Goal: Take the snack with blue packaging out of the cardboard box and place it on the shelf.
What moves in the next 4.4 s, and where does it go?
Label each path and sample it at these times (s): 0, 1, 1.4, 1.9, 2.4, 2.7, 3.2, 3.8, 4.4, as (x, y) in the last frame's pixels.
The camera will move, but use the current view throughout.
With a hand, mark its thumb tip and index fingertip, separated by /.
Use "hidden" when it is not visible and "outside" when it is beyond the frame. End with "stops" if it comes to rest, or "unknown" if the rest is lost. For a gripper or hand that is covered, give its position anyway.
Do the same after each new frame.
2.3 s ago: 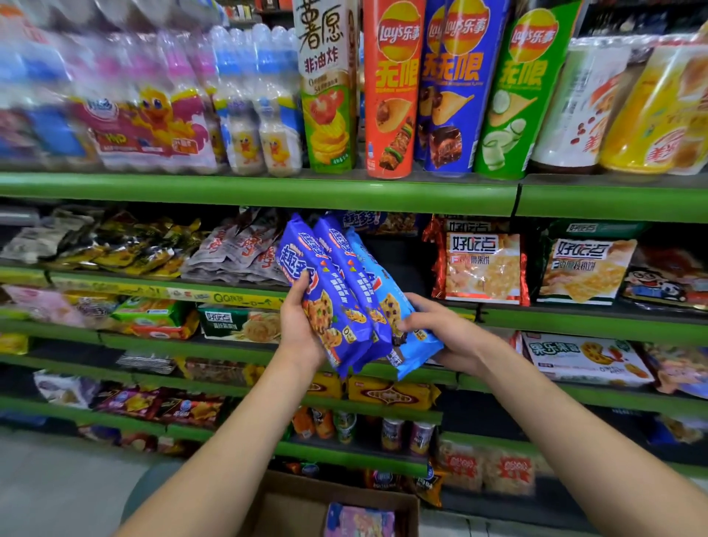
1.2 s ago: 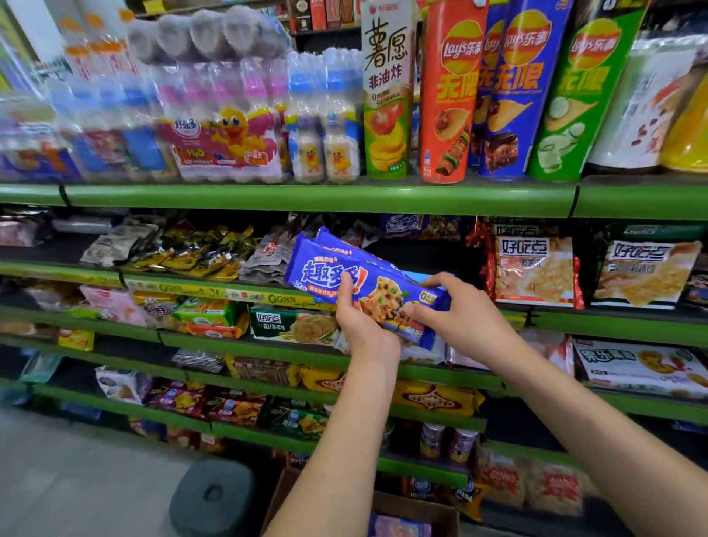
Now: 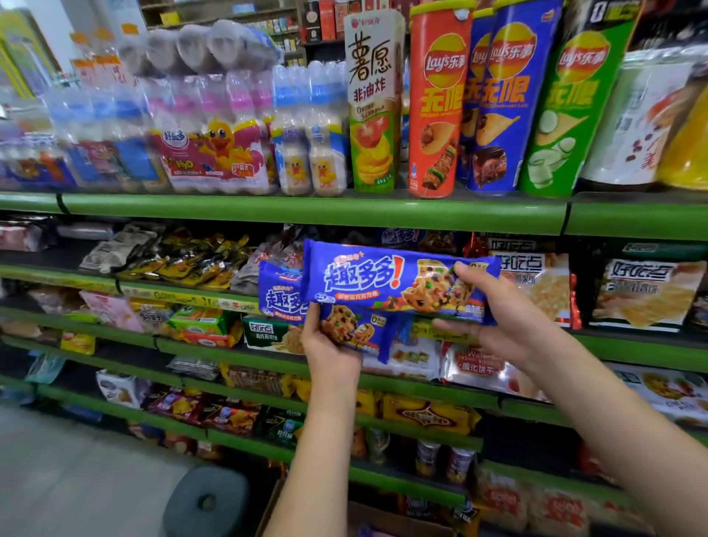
dark blue cookie pack: (400, 282) (377, 285) (357, 283) (350, 281) (359, 311) (363, 319) (369, 321) (365, 319) (356, 278)
dark blue cookie pack: (330, 313) (292, 312) (285, 307) (285, 308) (279, 320) (293, 328) (301, 330) (297, 329) (289, 301)
light blue cookie pack: (400, 327) hidden hidden (344, 321) (344, 344) hidden hidden hidden (340, 328)
left hand: (320, 296)/(337, 288) (295, 290)/(288, 289) (272, 284)/(277, 287) (268, 278)/(274, 285) (279, 298)/(278, 296) (288, 306)/(289, 304) (299, 308)/(296, 310) (292, 307)/(291, 308) (281, 273)/(292, 270)
right hand: (450, 272)/(439, 274) (426, 259)/(408, 269) (415, 253)/(391, 269) (410, 251)/(387, 266) (418, 287)/(398, 302) (422, 301)/(404, 314) (426, 301)/(409, 315) (415, 301)/(402, 314) (401, 269)/(398, 280)

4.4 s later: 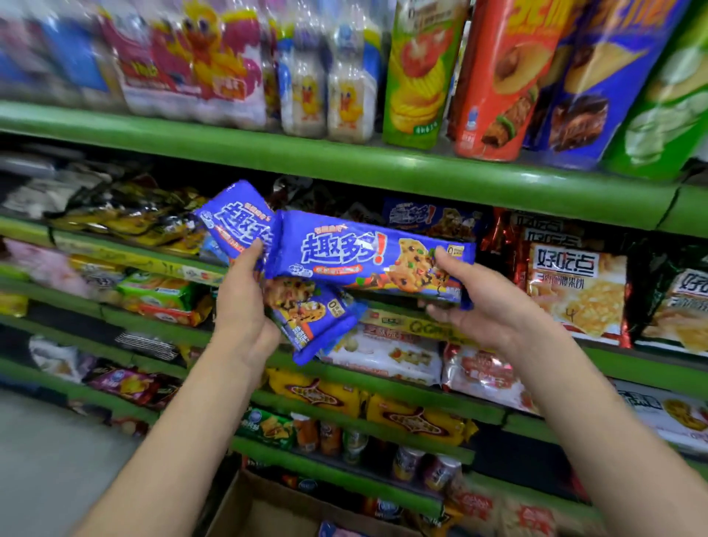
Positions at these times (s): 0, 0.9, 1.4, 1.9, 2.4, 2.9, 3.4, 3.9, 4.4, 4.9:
dark blue cookie pack: (373, 258) (421, 232) (412, 234) (413, 225) (414, 223) (412, 222) (410, 222) (432, 220) stops
dark blue cookie pack: (277, 279) (242, 255) (262, 258) (272, 260) (280, 260) (272, 259) (277, 260) (339, 264) (379, 281) (380, 284)
light blue cookie pack: (341, 321) (289, 278) (309, 287) (320, 290) (326, 290) (320, 293) (328, 290) (288, 256) (350, 308) (350, 314)
left hand: (270, 241)/(285, 238) (237, 225)/(249, 232) (260, 230)/(273, 238) (268, 230)/(280, 239) (277, 229)/(286, 240) (270, 230)/(279, 241) (273, 232)/(286, 244) (331, 249)/(343, 257) (333, 275)/(338, 278) (317, 279)/(329, 281)
right hand: (429, 253)/(424, 267) (449, 256)/(477, 235) (416, 253)/(417, 216) (419, 243)/(424, 208) (424, 244)/(425, 203) (412, 246)/(415, 210) (403, 241)/(411, 215) (357, 308)/(377, 262) (433, 331)/(425, 255) (439, 330)/(437, 249)

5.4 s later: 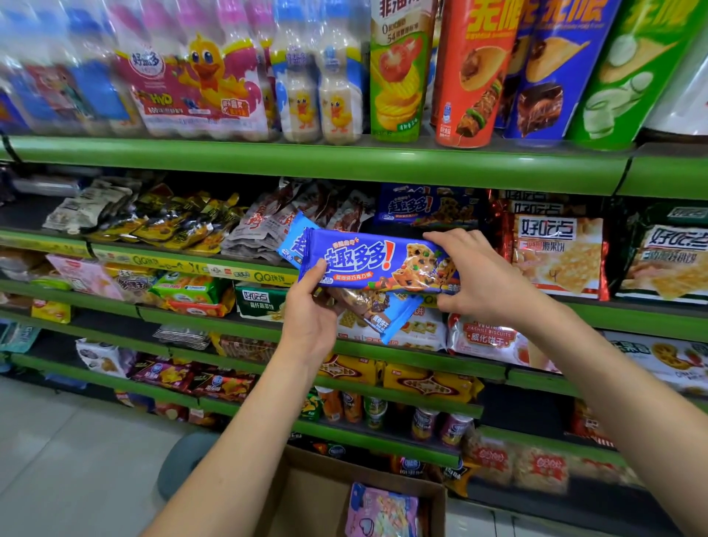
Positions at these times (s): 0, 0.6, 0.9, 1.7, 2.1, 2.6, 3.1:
dark blue cookie pack: (381, 264) (386, 260) (386, 255) (419, 224) stops
light blue cookie pack: (356, 290) (360, 288) (360, 282) (291, 258) (263, 258) (283, 257) (281, 259)
left hand: (326, 264)/(334, 264) (331, 260)/(337, 261) (331, 254)/(340, 257) (269, 242)/(278, 241) (240, 247)/(249, 243) (260, 247)/(269, 242) (258, 248)/(267, 242)
right hand: (434, 296)/(427, 228) (438, 294)/(433, 226) (438, 290)/(432, 223) (420, 247)/(409, 199) (411, 243)/(412, 213) (418, 248)/(420, 210) (405, 247)/(420, 207)

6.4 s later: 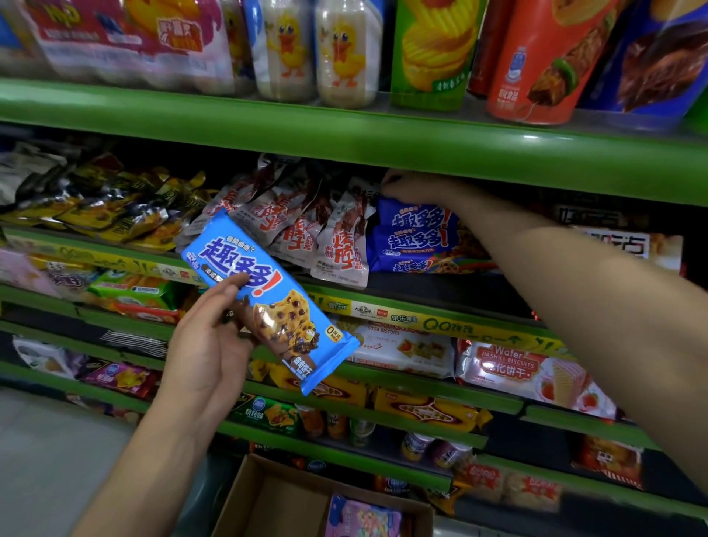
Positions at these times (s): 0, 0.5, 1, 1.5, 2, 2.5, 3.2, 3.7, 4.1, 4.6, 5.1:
dark blue cookie pack: (426, 213) (423, 216) (420, 219) (427, 217) (423, 212) (416, 218) (429, 224) (426, 225) (449, 211) stops
dark blue cookie pack: (434, 246) (434, 246) (434, 246) (434, 246) (434, 246) (429, 264) (436, 264) (436, 264) (425, 262) (427, 242) (449, 234)
light blue cookie pack: (270, 301) (271, 275) (267, 263) (273, 267) (274, 272) (292, 261) (311, 259) (296, 263) (293, 256) (300, 262) (329, 268)
left hand: (234, 287)/(251, 276) (237, 258)/(254, 251) (231, 249)/(247, 241) (236, 253)/(253, 245) (236, 257)/(255, 249) (257, 246)/(274, 239) (275, 245)/(293, 238) (259, 247)/(276, 240) (254, 238)/(272, 231) (258, 243)/(276, 234) (299, 260)/(308, 244)
right hand: (373, 187)/(391, 195) (361, 244)/(329, 204) (367, 208)/(367, 178) (424, 224)/(425, 202) (423, 199)/(427, 212) (407, 228)/(413, 222) (455, 227)/(441, 207) (420, 230)/(424, 196) (426, 291)/(414, 238) (428, 259)/(416, 224) (428, 258)/(428, 249)

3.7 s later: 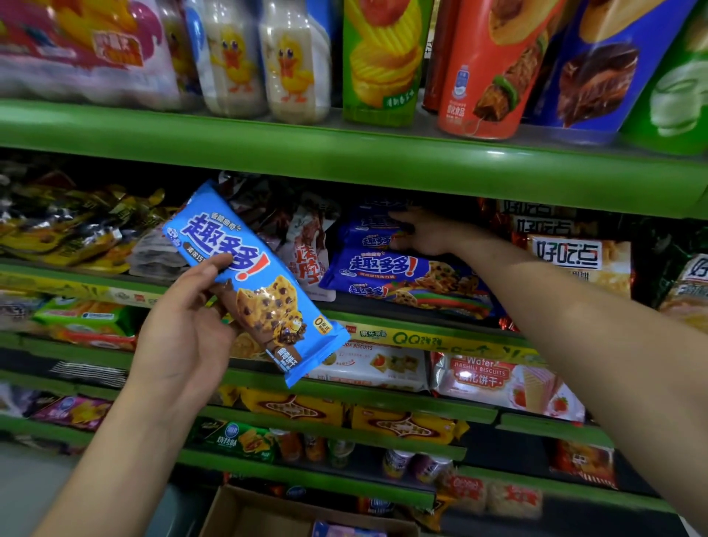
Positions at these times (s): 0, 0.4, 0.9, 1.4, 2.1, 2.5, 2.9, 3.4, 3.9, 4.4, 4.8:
dark blue cookie pack: (393, 238) (412, 224) stops
dark blue cookie pack: (407, 277) (394, 275) (395, 255) (413, 247) stops
light blue cookie pack: (256, 282) (252, 275) (258, 281) (290, 286) (404, 287) (400, 303) (406, 285) (402, 284) (404, 288) (403, 286) (398, 281)
left hand: (215, 267)/(233, 259) (209, 257)/(228, 250) (212, 263)/(231, 253) (258, 279)/(266, 262) (293, 273)/(307, 267) (290, 286)/(299, 293) (320, 261)/(328, 266) (340, 284)/(329, 263) (361, 310)/(366, 272) (379, 262)/(374, 240) (369, 271)/(367, 256)
right hand: (387, 242)/(391, 209) (395, 304)/(381, 251) (397, 271)/(384, 237) (391, 272)/(392, 263) (480, 281)/(466, 274) (474, 298)/(464, 293) (472, 306)/(483, 265) (462, 301)/(466, 278) (456, 308)/(455, 287) (425, 270)/(432, 246) (427, 288)/(430, 260)

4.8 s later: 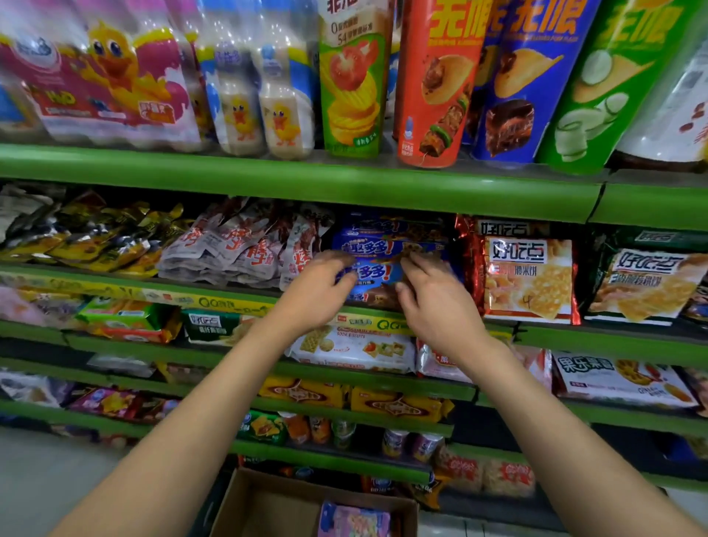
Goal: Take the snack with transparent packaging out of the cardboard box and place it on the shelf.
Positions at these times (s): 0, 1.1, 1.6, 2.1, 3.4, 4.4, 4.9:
light blue cookie pack: (378, 279) hidden hidden hidden hidden (405, 304) (405, 304)
left hand: (354, 271)/(353, 259) outside unknown
right hand: (400, 283)/(404, 261) outside outside outside outside (277, 532)/outside outside/(405, 513)

